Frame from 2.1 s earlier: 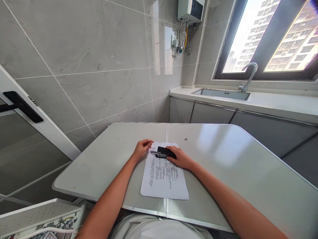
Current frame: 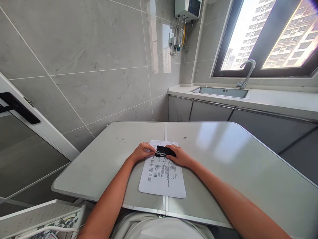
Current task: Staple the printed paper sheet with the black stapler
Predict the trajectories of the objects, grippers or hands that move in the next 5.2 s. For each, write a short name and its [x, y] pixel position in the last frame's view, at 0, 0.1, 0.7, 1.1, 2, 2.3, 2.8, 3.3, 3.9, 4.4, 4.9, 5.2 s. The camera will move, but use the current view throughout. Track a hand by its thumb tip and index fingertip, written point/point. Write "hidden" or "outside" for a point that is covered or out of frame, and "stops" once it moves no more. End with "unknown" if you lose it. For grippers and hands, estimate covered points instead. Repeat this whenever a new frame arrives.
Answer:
black stapler with orange button: [166, 152] [167, 151] [168, 153] [167, 152] [195, 162] [192, 167] [192, 179] [191, 163] [186, 165] [184, 164] [184, 162] [183, 160]
printed white paper sheet: [162, 167] [162, 167] [162, 167] [162, 167] [165, 162] [162, 160] [162, 159] [161, 160] [159, 158] [157, 158] [157, 158] [160, 158]
left hand: [156, 154]/[156, 153] [156, 154]/[156, 153] [160, 154]/[157, 152] [159, 152]/[155, 152] [160, 154]/[161, 153] [158, 152]/[160, 152] [161, 155]/[164, 152] [163, 160]/[167, 154] [171, 166]/[179, 165] [169, 161]/[173, 163] [165, 167]/[170, 168] [167, 172]/[176, 168]
right hand: [168, 156]/[164, 148] [169, 152]/[167, 147] [170, 151]/[168, 149] [168, 152]/[167, 149] [199, 164]/[192, 160] [192, 171]/[181, 161] [197, 186]/[183, 178] [192, 166]/[184, 160] [187, 168]/[179, 161] [183, 166]/[176, 159] [182, 164]/[175, 157] [181, 161]/[176, 155]

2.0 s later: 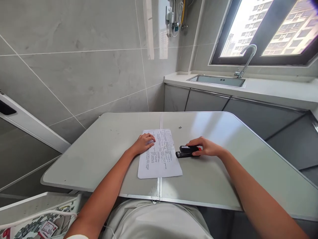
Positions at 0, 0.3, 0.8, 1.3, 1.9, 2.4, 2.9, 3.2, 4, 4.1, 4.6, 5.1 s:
black stapler with orange button: [189, 151] [186, 155] [185, 167] [185, 153] [181, 154] [178, 153] [178, 151] [178, 150] [176, 145] [176, 145] [174, 144] [173, 145]
printed white paper sheet: [159, 153] [157, 151] [156, 150] [155, 151] [153, 149] [151, 149] [151, 149] [154, 149] [156, 149] stops
left hand: [154, 144]/[156, 143] [153, 143]/[155, 143] [156, 145]/[159, 142] [157, 150]/[162, 144] [166, 156]/[173, 155] [164, 151]/[167, 153] [159, 157]/[165, 158] [161, 161]/[170, 157] [160, 156]/[169, 151] stops
right hand: [193, 154]/[186, 149] [186, 160]/[175, 151] [190, 174]/[177, 167] [186, 156]/[178, 149] [181, 157]/[173, 151] [177, 156]/[170, 149] [176, 153]/[170, 147] [175, 151]/[170, 145] [176, 147]/[169, 139] [176, 147]/[168, 140] stops

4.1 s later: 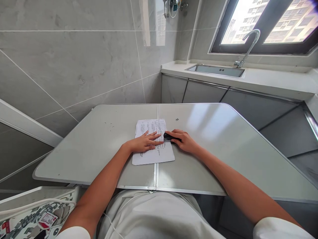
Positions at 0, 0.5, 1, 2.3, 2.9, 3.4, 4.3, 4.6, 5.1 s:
left hand: [156, 148]/[165, 144] [156, 147]/[165, 144] [156, 148]/[165, 144] [156, 149]/[165, 145] [155, 149]/[164, 145] [155, 149]/[164, 143] [153, 149]/[159, 146] [153, 148]/[157, 147] [153, 148]/[160, 143]
right hand: [173, 139]/[165, 132] [172, 138]/[163, 132] [172, 138]/[163, 132] [173, 139]/[162, 134] [171, 141]/[161, 137] [179, 136]/[176, 131] [181, 138]/[180, 135] stops

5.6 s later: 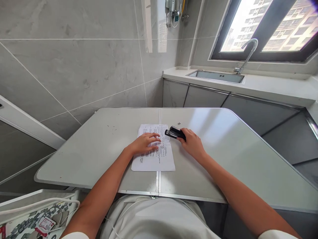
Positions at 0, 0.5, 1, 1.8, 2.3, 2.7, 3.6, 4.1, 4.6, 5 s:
black stapler with orange button: [176, 134] [161, 142] [164, 145] [185, 150] stops
printed white paper sheet: [154, 147] [154, 148] [164, 151] [186, 155] stops
left hand: [157, 146]/[161, 143] [136, 128]/[137, 132] [136, 128]/[137, 134] [136, 132]/[136, 129] [137, 133]/[137, 131] [138, 131]/[138, 129] [142, 129]/[144, 129] [143, 130]/[143, 133] [146, 136]/[145, 139] [146, 136]/[145, 139]
right hand: [180, 137]/[179, 135] [163, 145]/[163, 144] [166, 149]/[168, 147] [195, 131]/[197, 134] [194, 133]/[196, 135] stops

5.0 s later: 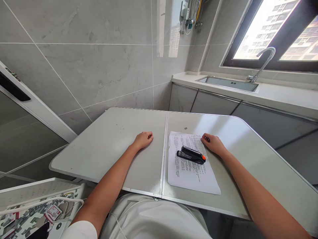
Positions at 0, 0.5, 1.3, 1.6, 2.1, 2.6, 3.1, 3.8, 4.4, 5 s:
black stapler with orange button: [191, 155] [191, 155] [182, 164] [177, 163] [158, 159] [150, 154] [144, 152] stops
printed white paper sheet: [191, 161] [191, 161] [182, 169] [176, 168] [157, 164] [149, 159] [143, 157] stops
left hand: [152, 137]/[152, 140] [152, 137]/[151, 140] [152, 137]/[151, 140] [150, 136]/[147, 139] [128, 125]/[124, 131] [121, 123]/[119, 132] [112, 121]/[114, 131] [118, 122]/[117, 131] [121, 122]/[119, 130] [123, 121]/[121, 128]
right hand: [201, 139]/[204, 141] [198, 137]/[196, 138] [174, 152]/[168, 145] [169, 152]/[163, 144] [153, 149]/[149, 142] [147, 145]/[145, 138] [142, 144]/[141, 137] [182, 130]/[180, 129] [174, 129]/[169, 126] [156, 129]/[151, 128]

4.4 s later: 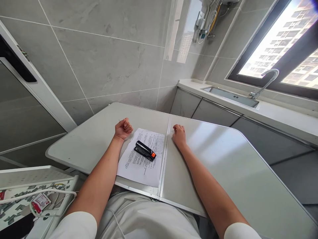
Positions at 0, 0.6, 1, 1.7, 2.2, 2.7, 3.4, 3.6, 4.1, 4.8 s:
left hand: [126, 118]/[123, 125] [128, 118]/[125, 124] [130, 118]/[128, 125] [140, 128]/[141, 131] stops
right hand: [176, 132]/[171, 129] [159, 130]/[154, 128] [170, 130]/[166, 133] [180, 141]/[177, 143] [180, 141]/[178, 143] [160, 146]/[160, 145] [159, 150]/[158, 151] [159, 150]/[158, 151] [161, 149]/[158, 150] [157, 150]/[156, 151]

